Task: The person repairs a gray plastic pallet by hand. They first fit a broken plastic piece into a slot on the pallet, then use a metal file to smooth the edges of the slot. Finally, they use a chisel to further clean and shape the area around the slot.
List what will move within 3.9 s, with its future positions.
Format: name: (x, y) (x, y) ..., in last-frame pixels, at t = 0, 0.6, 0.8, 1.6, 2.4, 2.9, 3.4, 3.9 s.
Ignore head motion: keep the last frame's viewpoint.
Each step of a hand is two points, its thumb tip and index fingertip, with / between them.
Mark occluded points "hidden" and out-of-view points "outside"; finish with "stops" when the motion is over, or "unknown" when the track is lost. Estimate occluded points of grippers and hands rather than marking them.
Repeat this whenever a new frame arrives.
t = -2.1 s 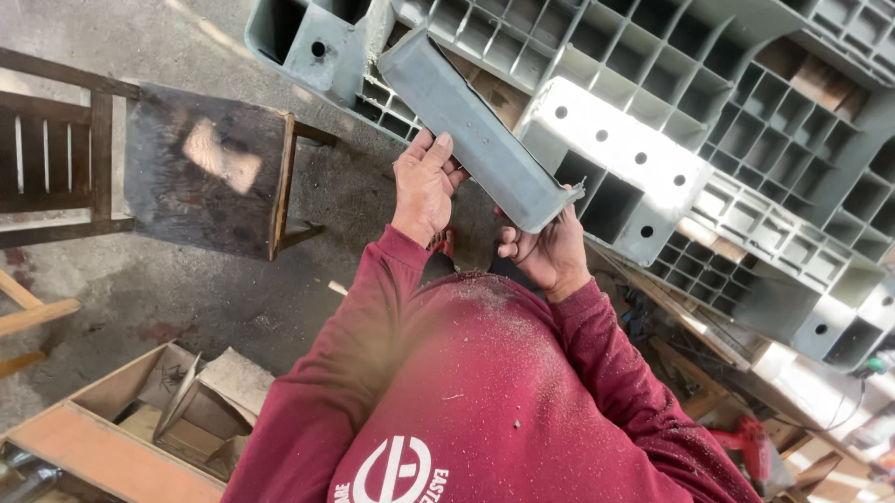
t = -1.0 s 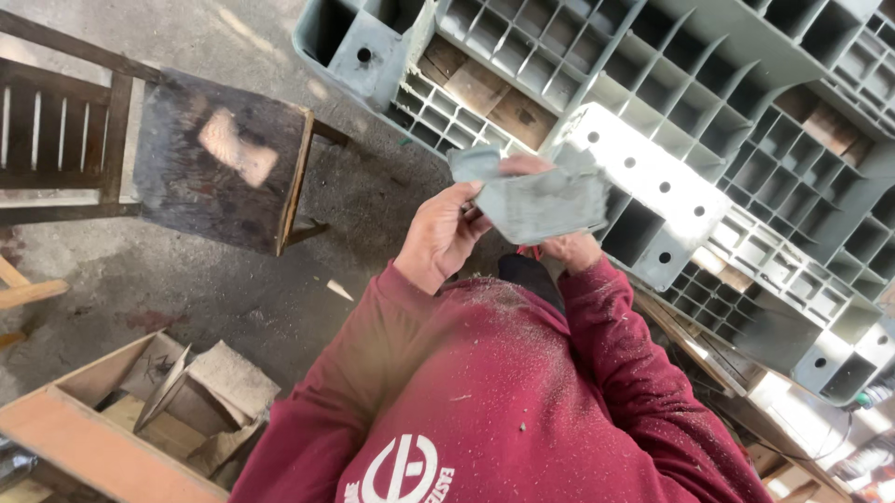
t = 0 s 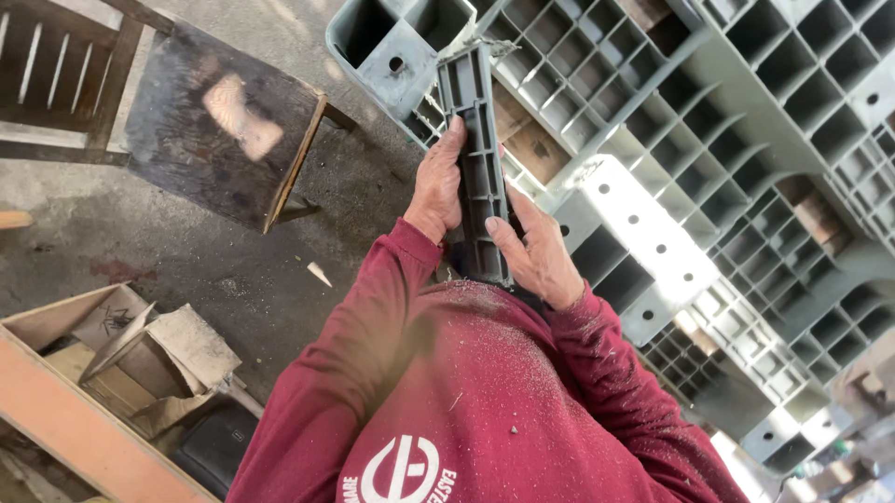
gray ribbed plastic pallet piece: (477, 165) (504, 132) (491, 121) (492, 146) (482, 167) (468, 146) (510, 88) (511, 85)
left hand: (454, 117)/(486, 133) (494, 129)/(478, 81) (490, 118)/(478, 69) (486, 117)/(511, 109) (468, 117)/(489, 114) (427, 112)/(433, 107) (473, 63)/(480, 61) (471, 58)/(481, 63)
right hand: (492, 222)/(501, 177) (541, 160)/(510, 154) (520, 158)/(495, 160) (508, 194)/(499, 173) (519, 205)/(524, 182) (514, 159)/(520, 150) (557, 88)/(563, 85) (566, 91)/(573, 88)

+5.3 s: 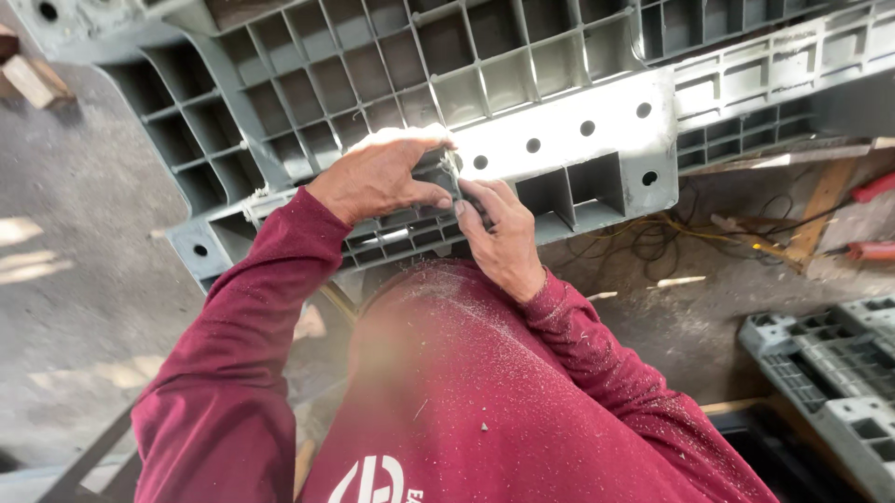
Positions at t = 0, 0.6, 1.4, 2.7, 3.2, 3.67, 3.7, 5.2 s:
gray ribbed plastic pallet piece: (357, 203) (361, 194) (347, 186) (351, 193) (347, 172) (345, 205) (362, 205) (362, 196)
left hand: (452, 204)/(454, 142) (466, 183)/(461, 152) (452, 163)/(447, 129) (453, 207)/(448, 134) (399, 193)/(393, 111) (246, 216)/(270, 196) (247, 216)/(271, 196) (255, 205)/(270, 196)
right hand: (461, 203)/(461, 176) (462, 196)/(457, 178) (458, 186)/(454, 178) (451, 195)/(498, 198) (468, 192)/(497, 185) (310, 262)/(325, 265) (302, 257)/(318, 266) (309, 226)/(308, 233)

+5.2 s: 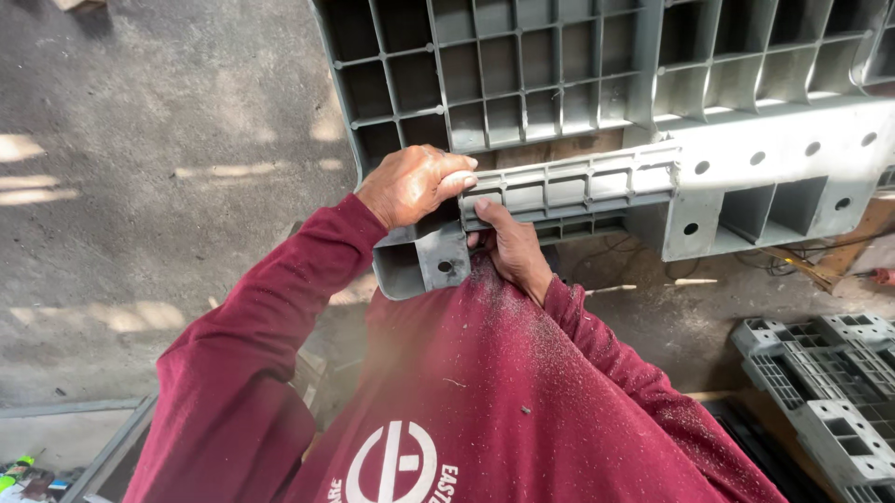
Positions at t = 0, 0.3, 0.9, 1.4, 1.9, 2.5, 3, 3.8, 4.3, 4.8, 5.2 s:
gray ribbed plastic pallet piece: (571, 186) (567, 191) (569, 182) (557, 199) (547, 199) (592, 179) (568, 193) (572, 191) (567, 184) (586, 169) (586, 169)
left hand: (472, 182)/(470, 171) (472, 186)/(472, 169) (469, 177)/(467, 177) (437, 179)/(447, 153) (433, 166)/(428, 163) (506, 190)/(508, 176) (643, 189)/(668, 123) (650, 200)/(667, 134) (663, 195)/(659, 196) (805, 122)/(801, 128) outside
right hand: (483, 205)/(473, 212) (484, 203)/(471, 211) (484, 201)/(472, 204) (502, 259)/(507, 260) (451, 200)/(456, 180) (518, 206)/(518, 190) (744, 186)/(751, 168) (726, 152)/(703, 138) (701, 149)/(692, 127) (776, 114)/(793, 82) outside

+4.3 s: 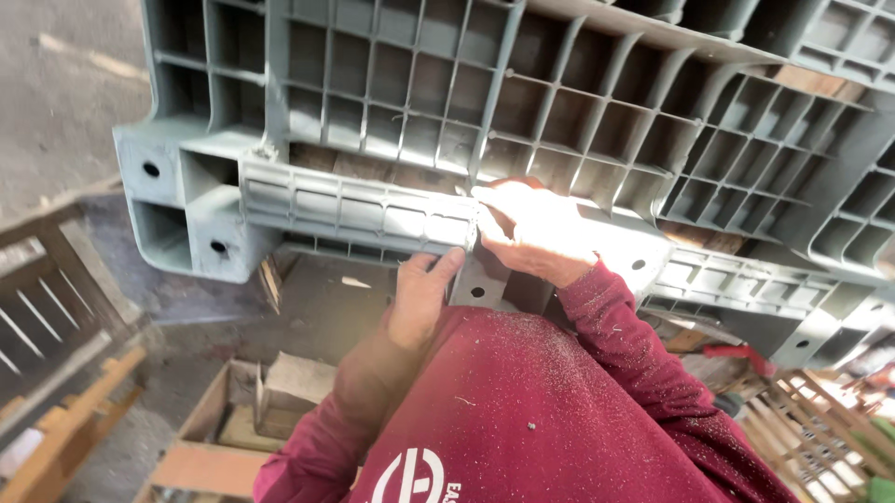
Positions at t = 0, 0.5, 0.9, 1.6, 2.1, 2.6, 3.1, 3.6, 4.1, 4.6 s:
gray ribbed plastic pallet piece: (358, 210) (382, 202) stops
long flat metal file: hidden hidden hidden hidden hidden hidden outside outside outside (607, 225)
left hand: (457, 255)/(463, 255) (567, 231)/(568, 236) (839, 349)/(828, 339) outside outside outside outside outside outside (460, 237)/(436, 226)
right hand: (480, 222)/(472, 197) (542, 214)/(553, 190) (826, 320)/(843, 303) outside (878, 350)/(881, 348) outside outside outside (866, 385)/(841, 358) (664, 311)/(632, 280)

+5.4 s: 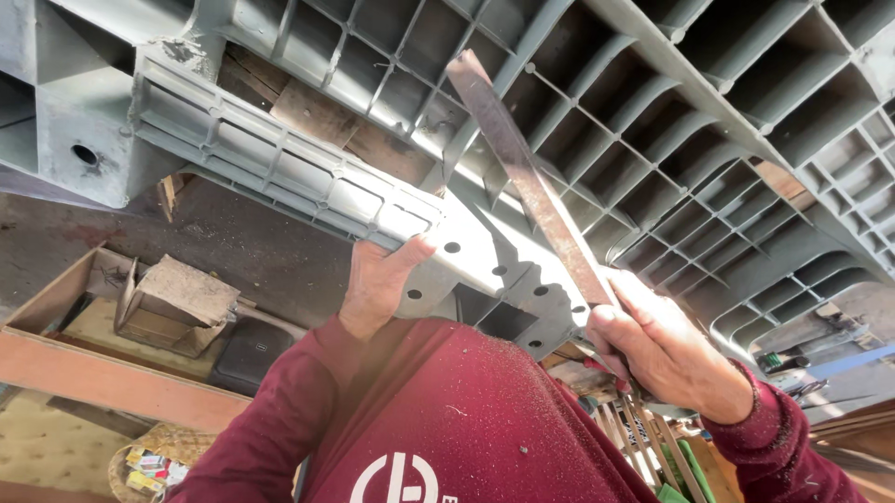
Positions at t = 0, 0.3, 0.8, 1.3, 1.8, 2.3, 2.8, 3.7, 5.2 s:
gray ribbed plastic pallet piece: (287, 165) (284, 149) (280, 148) (283, 156) (279, 147) (275, 163) (289, 181) (326, 112) (297, 118)
long flat metal file: (538, 203) (510, 229) (516, 215) (496, 242) (494, 233) (490, 233) (475, 254) (464, 312) (449, 275)
left hand: (430, 242)/(435, 226) (430, 241)/(437, 233) (431, 245)/(436, 240) (430, 249)/(438, 246) (428, 243)/(437, 237) (392, 227)/(403, 234) (396, 218)/(392, 244) (378, 139)/(350, 123) (373, 141)/(368, 171)
right hand: (598, 314)/(579, 307) (580, 308)/(581, 317) (575, 303)/(568, 314) (569, 308)/(544, 295) (570, 297)/(558, 307) (513, 345)/(518, 301) (485, 351)/(497, 312) (490, 380)/(499, 349) (458, 353)/(476, 324)

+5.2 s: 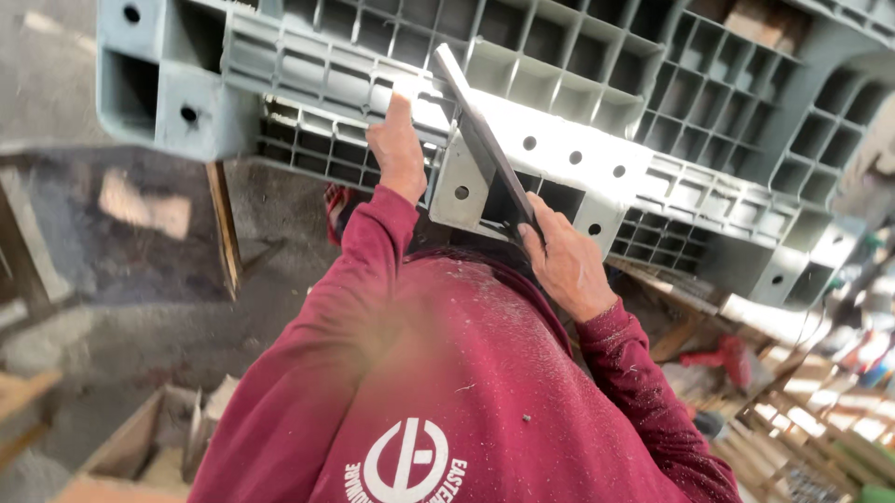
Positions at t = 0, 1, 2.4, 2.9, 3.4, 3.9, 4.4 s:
gray ribbed plastic pallet piece: (340, 81) (349, 86) (348, 89) (345, 93) (337, 89) (341, 85) (357, 85)
long flat metal file: (489, 147) (456, 105) (243, 106) (235, 94) (224, 113) (237, 120) (234, 88)
left hand: (399, 96)/(401, 129) (250, 25)/(256, 13) (287, 64)/(302, 69) (285, 76)/(303, 77) (284, 67)/(292, 67) (282, 62)/(290, 64) (289, 66)/(305, 65)
right hand: (523, 229)/(530, 194) (463, 185)/(477, 170) (227, 191)/(247, 165) (222, 181)/(245, 156) (217, 195)/(241, 170) (225, 205)/(246, 179) (211, 178)/(236, 154)

